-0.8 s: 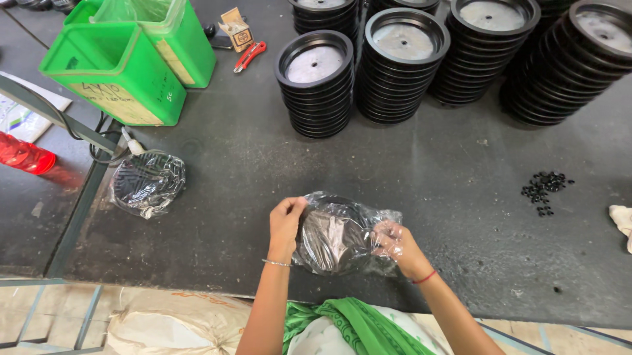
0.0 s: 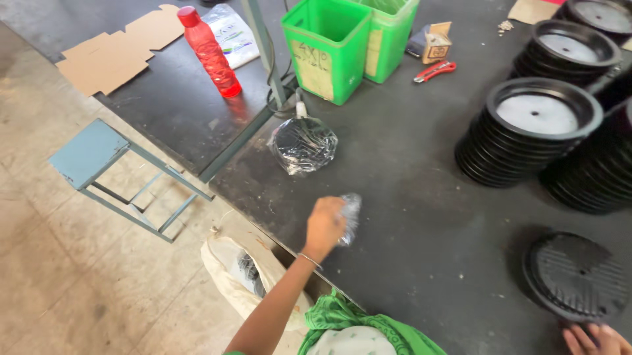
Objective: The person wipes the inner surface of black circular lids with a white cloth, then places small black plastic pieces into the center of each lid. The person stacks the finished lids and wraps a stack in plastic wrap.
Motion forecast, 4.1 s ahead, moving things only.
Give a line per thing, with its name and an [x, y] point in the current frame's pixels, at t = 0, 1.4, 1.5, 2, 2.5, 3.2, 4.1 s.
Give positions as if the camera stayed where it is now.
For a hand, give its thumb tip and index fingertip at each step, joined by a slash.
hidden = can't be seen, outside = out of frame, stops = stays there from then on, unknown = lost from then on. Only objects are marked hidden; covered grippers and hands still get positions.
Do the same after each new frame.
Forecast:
black lid in clear plastic wrap: [303, 145] [430, 249] [419, 247] [408, 244] [405, 239] [421, 236] [413, 265]
left hand: [341, 215]/[343, 204] [426, 246]/[420, 212] [424, 248]/[422, 215] [400, 234]/[400, 229] [397, 225]/[398, 213] [400, 215]/[397, 212] [393, 226]/[390, 226]
right hand: [591, 308]/[588, 310] [452, 258]/[455, 230] [437, 255]/[440, 223] [426, 248]/[428, 239] [424, 255]/[433, 233] [474, 249]/[478, 240] [449, 283]/[451, 275]

